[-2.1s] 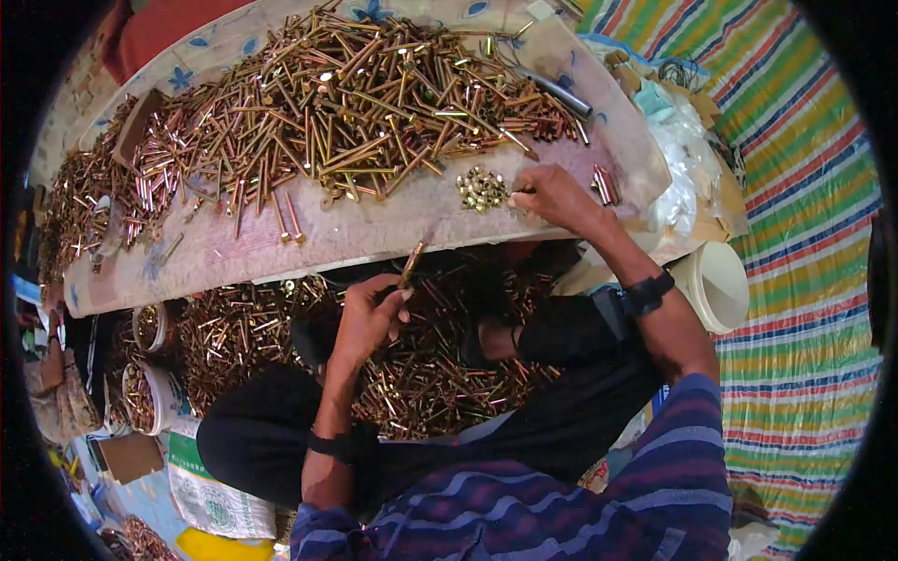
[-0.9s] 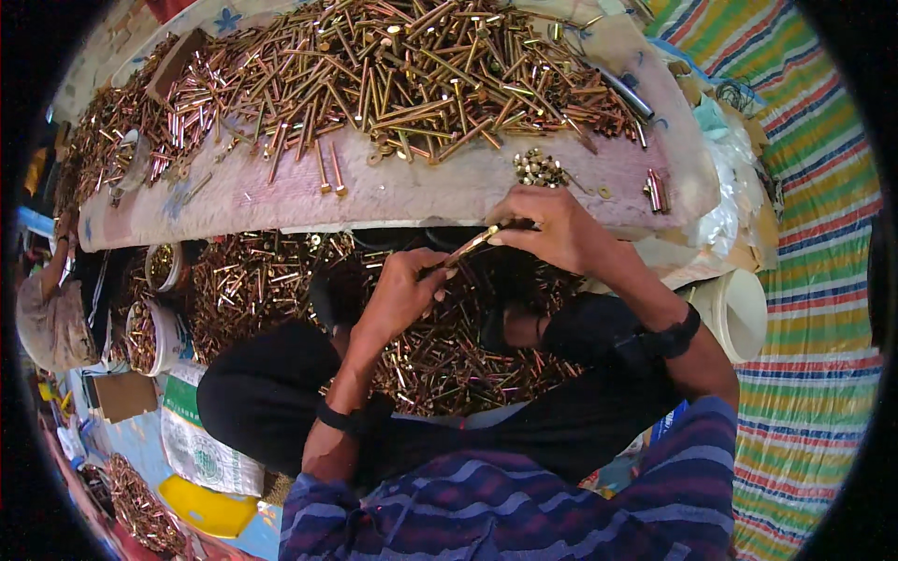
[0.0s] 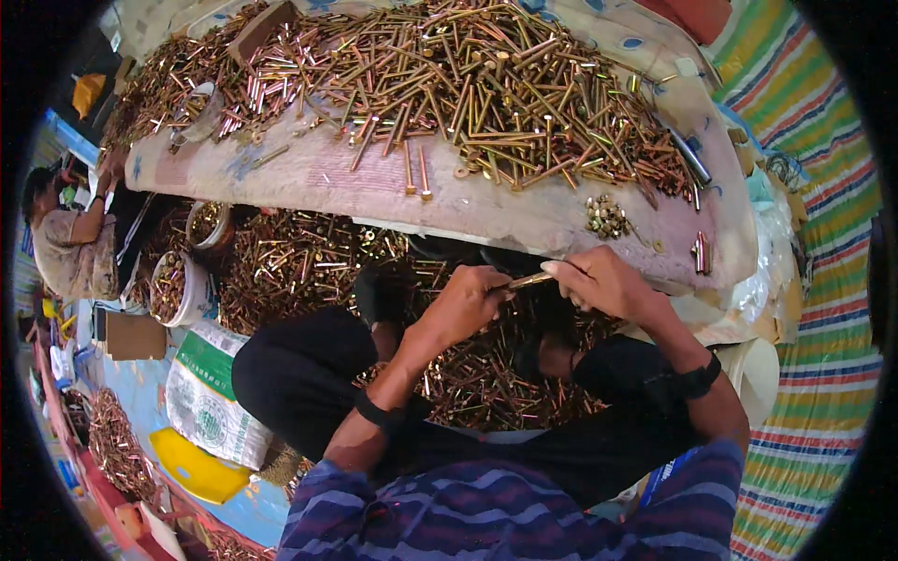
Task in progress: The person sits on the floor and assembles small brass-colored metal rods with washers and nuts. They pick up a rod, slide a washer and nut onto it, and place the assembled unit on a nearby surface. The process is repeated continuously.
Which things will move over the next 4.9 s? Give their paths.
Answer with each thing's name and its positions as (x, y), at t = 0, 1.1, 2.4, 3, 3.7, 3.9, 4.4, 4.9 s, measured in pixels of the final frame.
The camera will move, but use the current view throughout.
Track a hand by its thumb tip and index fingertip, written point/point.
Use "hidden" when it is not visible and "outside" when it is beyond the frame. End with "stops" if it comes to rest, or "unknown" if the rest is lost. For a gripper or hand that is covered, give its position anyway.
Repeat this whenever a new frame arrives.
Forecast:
brass bolt with sleeve: (528, 280) (530, 311) hidden hidden hidden hidden hidden hidden
long brass bolt: hidden hidden (539, 175) (524, 213) (456, 217) (452, 214) (486, 236) (518, 261)
flat brass washer: (460, 173) (460, 173) (460, 173) (460, 173) (488, 185) (496, 190) (519, 201) (547, 241)
left hand: (504, 293)/(513, 288) (506, 299)/(498, 278) (478, 268)/(472, 262) (483, 256)/(475, 238) (455, 240)/(461, 249) (454, 240)/(458, 252) (481, 259)/(480, 274) (507, 285)/(501, 298)
right hand: (549, 275)/(572, 288) (539, 277)/(570, 299) (564, 163)/(570, 174) (549, 211)/(553, 222) (474, 177)/(473, 177) (475, 183)/(477, 183) (521, 199)/(518, 207) (553, 235)/(543, 240)

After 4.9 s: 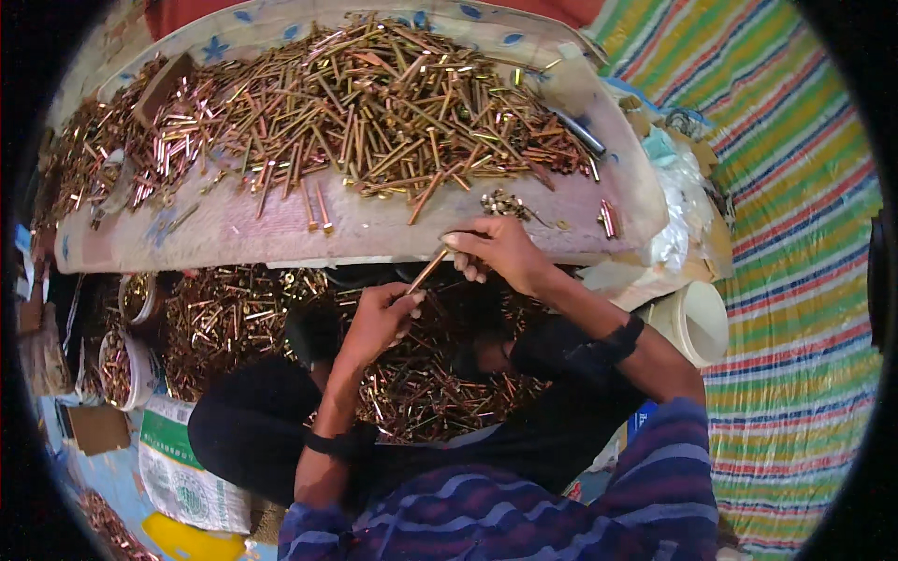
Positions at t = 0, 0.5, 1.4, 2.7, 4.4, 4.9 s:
long brass bolt: (427, 271) (435, 279) (441, 271) (445, 272) (463, 290) (457, 284)
flat brass washer: (448, 245) (456, 260) (429, 292) (431, 292) hidden hidden
copper-colored metal sleeve: (542, 175) (542, 175) (542, 175) (488, 245) (472, 285) (463, 280)
left hand: (421, 295)/(419, 309) (430, 300)/(428, 313) (438, 297)/(443, 300) (435, 298)/(437, 302) (452, 308)/(448, 313) (446, 302)/(439, 318)
right hand: (452, 238)/(445, 245) (459, 248)/(454, 263) (536, 206)/(538, 197) (523, 242)/(514, 237) (495, 250)/(504, 263) (530, 224)/(536, 212)

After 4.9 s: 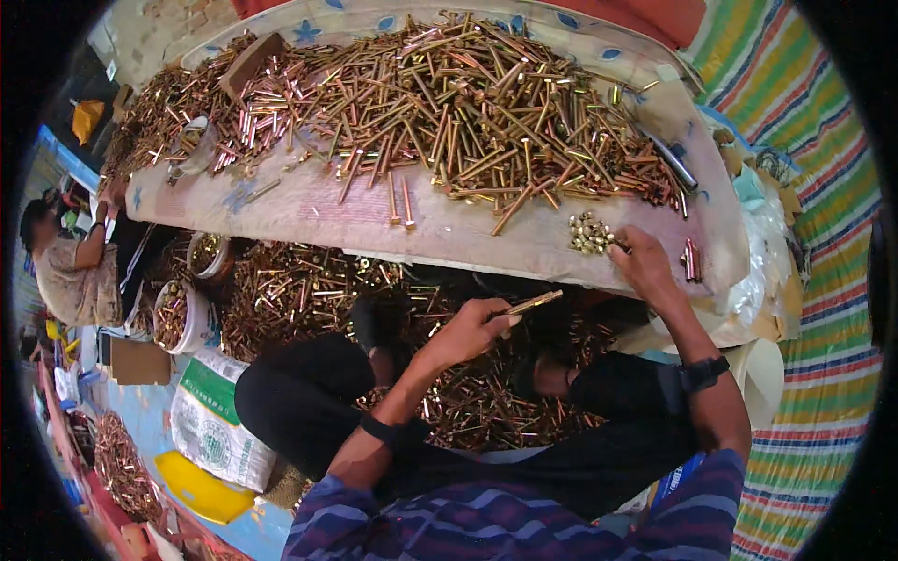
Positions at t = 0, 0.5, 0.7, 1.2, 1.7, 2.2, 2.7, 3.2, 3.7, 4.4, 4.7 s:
small brass nut: hidden (614, 247) (587, 259) (556, 285) (558, 286) (558, 291) hidden hidden hidden hidden hidden
right hand: (613, 253)/(621, 241) (617, 250)/(618, 243) (592, 267)/(585, 260) (562, 285)/(561, 279) (559, 292)/(555, 282) (562, 296)/(558, 288) (557, 298)/(564, 298) (559, 300)/(572, 302) (559, 293)/(570, 298) (558, 297)/(573, 302) (555, 299)/(574, 307)

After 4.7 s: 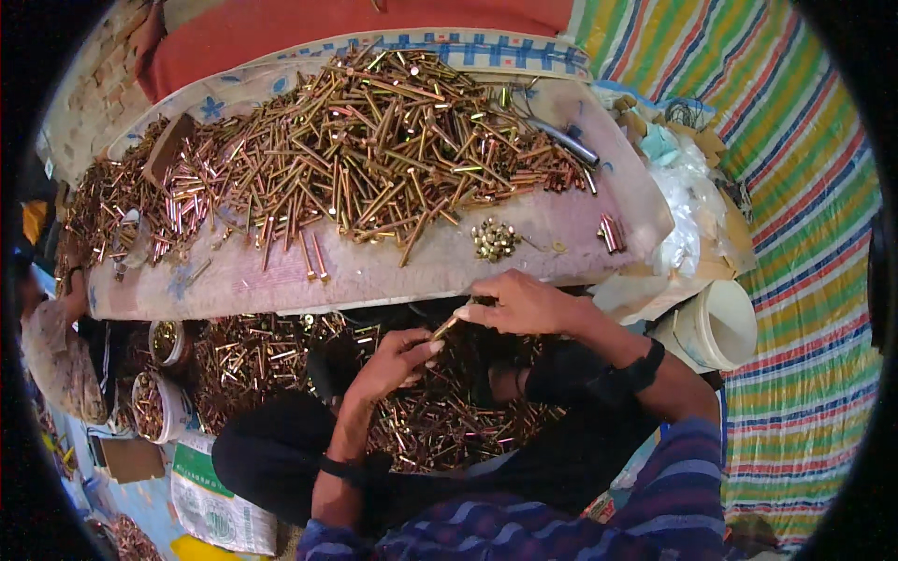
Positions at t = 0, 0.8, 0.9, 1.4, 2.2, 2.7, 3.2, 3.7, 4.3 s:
long brass bolt: (413, 241) (413, 241) (413, 241) (410, 248) (431, 309) (407, 297) (409, 299) (421, 294) (422, 292)
left hand: (439, 344)/(434, 358) (441, 343)/(436, 354) (439, 342)/(435, 352) (429, 343)/(424, 346) (434, 331)/(435, 319) (418, 320)/(420, 332) (418, 322)/(422, 324) (428, 317)/(429, 331) (429, 319)/(431, 334)
right hand: (468, 311)/(492, 313) (453, 306)/(488, 328) (452, 306)/(490, 327) (432, 260)/(422, 239) (437, 312)/(436, 301) (533, 228)/(530, 224) (536, 207)/(532, 187) (552, 234)/(560, 225) (542, 229)/(550, 222)

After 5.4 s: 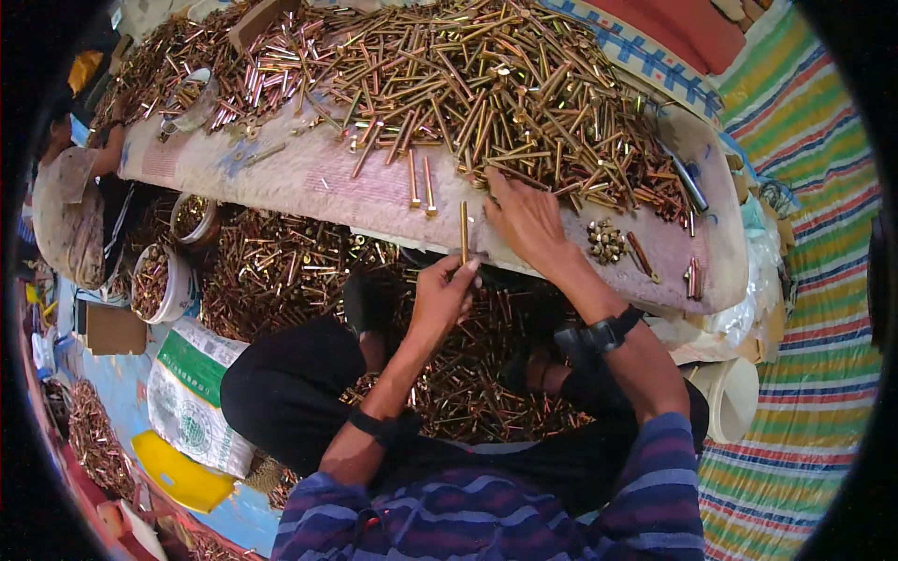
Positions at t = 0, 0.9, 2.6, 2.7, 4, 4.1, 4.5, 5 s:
long brass bolt: (464, 234) (456, 231) (520, 283) (522, 283) (546, 286) stops
copper-colored metal sleeve: (638, 252) (638, 252) (638, 252) (638, 252) (614, 247) (602, 253) (599, 256) (600, 261)
flat brass washer: hidden hidden (543, 268) (548, 270) (529, 306) (529, 306) (526, 308) (525, 312)
left hand: (477, 262)/(481, 269) (468, 260)/(472, 269) (509, 305)/(506, 303) (509, 306)/(507, 304) (530, 312)/(530, 308) (530, 312)/(530, 308) (528, 312)/(528, 313) (530, 318)/(524, 318)
right hand: (491, 204)/(494, 176) (487, 202)/(489, 185) (550, 262)/(538, 256) (553, 263)/(540, 259) (619, 251)/(614, 234) (607, 257)/(603, 244) (603, 259)/(601, 255) (603, 264)/(600, 259)

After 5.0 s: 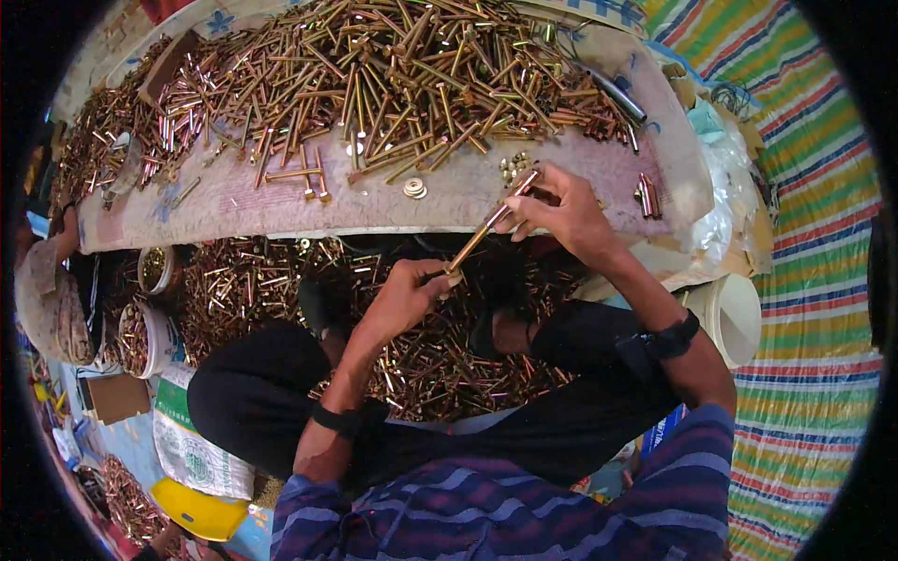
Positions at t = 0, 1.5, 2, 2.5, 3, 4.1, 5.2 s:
long brass bolt: (469, 247) (462, 246) (458, 240) (461, 244) (460, 255) (461, 267) (473, 287)
copper-colored metal sleeve: (512, 198) (467, 240) (462, 236) (464, 241) (463, 252) (464, 264) (476, 284)
left hand: (458, 278)/(455, 280) (449, 273)/(446, 272) (447, 269)/(442, 268) (449, 271)/(446, 273) (446, 279)/(443, 280) (445, 290)/(444, 287) (458, 304)/(458, 292)
right hand: (512, 200)/(512, 196) (530, 198)/(540, 190) (526, 203)/(532, 198) (496, 224)/(494, 218) (493, 238)/(492, 237) (483, 250)/(509, 264) (487, 268)/(525, 283)

